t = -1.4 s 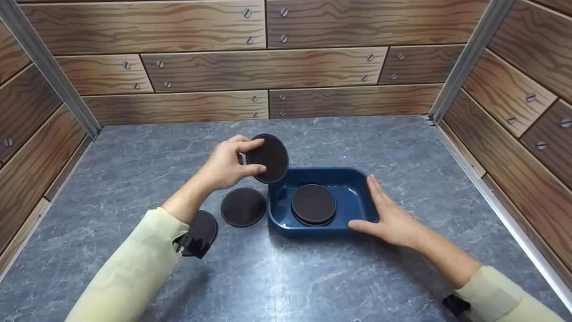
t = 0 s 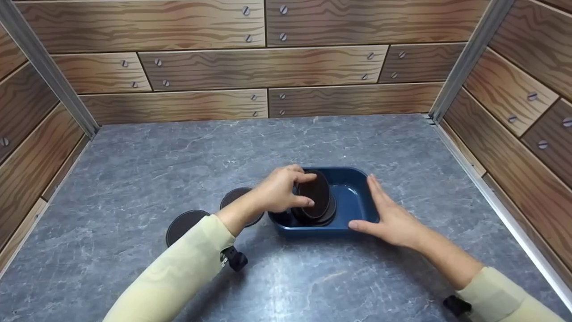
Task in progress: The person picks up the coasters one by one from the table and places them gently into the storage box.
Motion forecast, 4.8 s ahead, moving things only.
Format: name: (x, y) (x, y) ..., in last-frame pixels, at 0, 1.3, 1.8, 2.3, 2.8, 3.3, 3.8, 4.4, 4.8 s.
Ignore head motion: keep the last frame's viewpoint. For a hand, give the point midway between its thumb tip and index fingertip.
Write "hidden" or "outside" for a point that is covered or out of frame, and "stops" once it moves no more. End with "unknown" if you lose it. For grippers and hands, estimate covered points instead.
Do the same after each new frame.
left hand: (322, 192) (254, 180) (207, 210) (202, 223) (205, 228) (206, 230) (205, 230) (202, 220) (203, 215)

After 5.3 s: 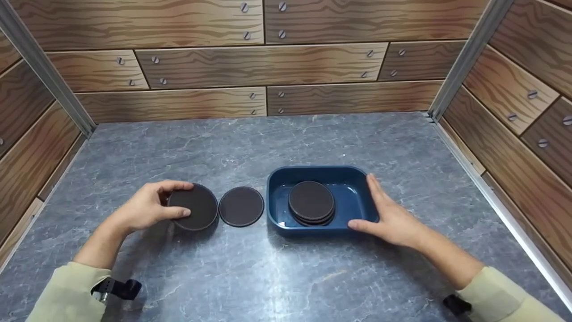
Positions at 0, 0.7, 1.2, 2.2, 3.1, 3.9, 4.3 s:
round black coaster: (192, 207) (209, 183) (236, 175) (290, 182) (308, 192) (311, 198) (311, 198)
left hand: (203, 203) (218, 180) (245, 173) (298, 180) (314, 191) (291, 171) (259, 172)

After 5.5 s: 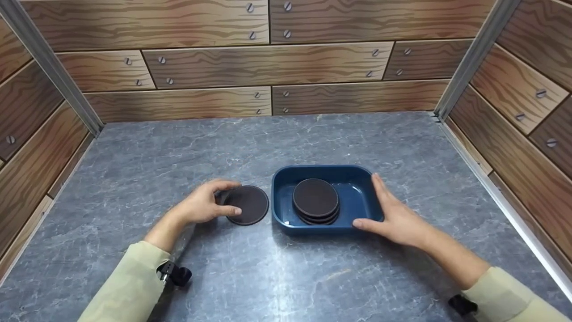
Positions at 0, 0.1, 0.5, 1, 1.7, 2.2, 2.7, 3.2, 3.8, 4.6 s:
round black coaster: (246, 205) (246, 205) (246, 205) (246, 205) (246, 204) (247, 203) (244, 204) (238, 203) (234, 196) (238, 169)
left hand: (251, 201) (252, 202) (253, 205) (253, 208) (254, 208) (255, 206) (251, 205) (248, 203) (244, 193) (247, 168)

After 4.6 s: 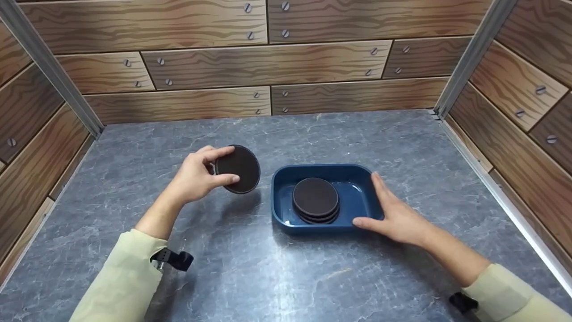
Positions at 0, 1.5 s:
round black coaster: (238, 169) (309, 181)
left hand: (247, 168) (318, 177)

